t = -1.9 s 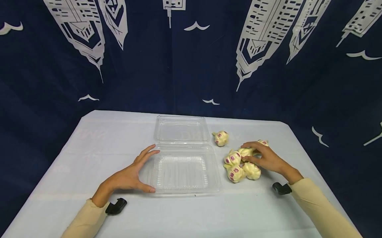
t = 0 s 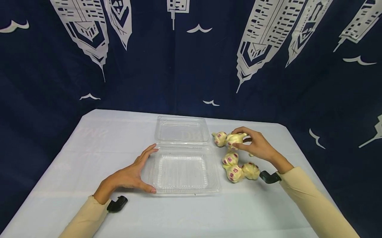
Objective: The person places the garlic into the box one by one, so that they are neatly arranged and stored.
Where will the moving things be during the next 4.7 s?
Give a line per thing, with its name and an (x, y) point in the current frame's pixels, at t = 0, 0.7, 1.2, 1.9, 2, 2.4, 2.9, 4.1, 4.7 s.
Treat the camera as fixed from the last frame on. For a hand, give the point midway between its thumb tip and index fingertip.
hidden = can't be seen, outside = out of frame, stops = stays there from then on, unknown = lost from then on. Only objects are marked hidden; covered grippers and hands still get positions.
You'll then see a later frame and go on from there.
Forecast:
garlic bulb: (235, 141) (204, 146) (183, 151) (170, 159) stops
right hand: (236, 139) (205, 147) (185, 152) (170, 154) (170, 153) (169, 151) (171, 152) (211, 133) (221, 129)

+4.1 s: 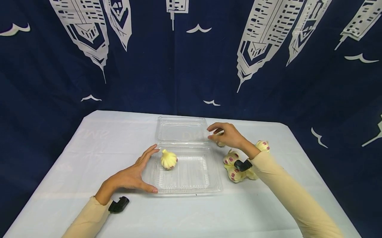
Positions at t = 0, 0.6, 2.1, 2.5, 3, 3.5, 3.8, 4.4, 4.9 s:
garlic bulb: (221, 142) (221, 142) (225, 141) (227, 139) (228, 134) (226, 131) (222, 132) (210, 139) (201, 146)
right hand: (212, 133) (222, 129) (224, 139) (226, 138) (227, 132) (224, 131) (220, 132) (209, 140) (201, 147)

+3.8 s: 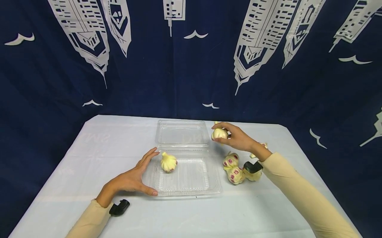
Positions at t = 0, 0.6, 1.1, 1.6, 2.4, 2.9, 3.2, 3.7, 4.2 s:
garlic bulb: (220, 134) (209, 141) (200, 148) (193, 153) (186, 159) stops
right hand: (218, 134) (208, 142) (200, 149) (193, 154) (187, 161) (185, 161) (186, 159) (192, 153) (205, 152)

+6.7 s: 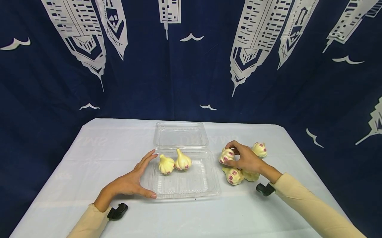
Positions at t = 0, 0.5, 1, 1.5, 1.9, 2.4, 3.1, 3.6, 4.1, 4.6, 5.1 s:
garlic bulb: (227, 157) (226, 153) (223, 152) (218, 151) (212, 151) (205, 153) (201, 157) (199, 164) stops
right hand: (229, 156) (226, 153) (223, 152) (218, 151) (212, 152) (207, 155) (202, 159) (202, 160) (202, 159) (210, 154) (226, 158)

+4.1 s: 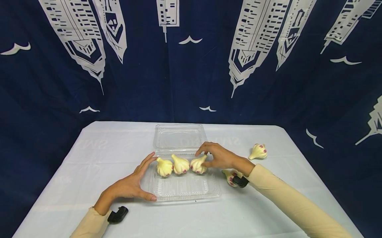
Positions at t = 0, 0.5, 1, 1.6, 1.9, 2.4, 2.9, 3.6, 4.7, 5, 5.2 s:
garlic bulb: (249, 176) (249, 176) (249, 176) (249, 176) (251, 174) (251, 174) (250, 171) (244, 165) (212, 167) (200, 171) (192, 174)
right hand: (202, 161) (210, 156) (226, 160) (247, 163) (250, 168) (251, 165) (250, 164) (242, 159) (210, 166) (198, 170) (191, 174)

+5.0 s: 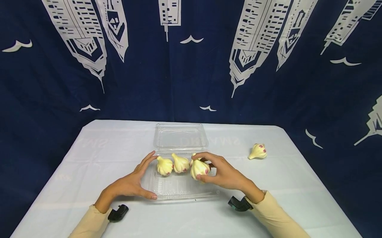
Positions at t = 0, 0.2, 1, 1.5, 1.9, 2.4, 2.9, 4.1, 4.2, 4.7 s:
garlic bulb: (200, 169) (192, 173) (172, 181) (167, 185) (165, 187) stops
right hand: (198, 168) (191, 173) (171, 182) (168, 188) (167, 187) (170, 184) (191, 177) (231, 169) stops

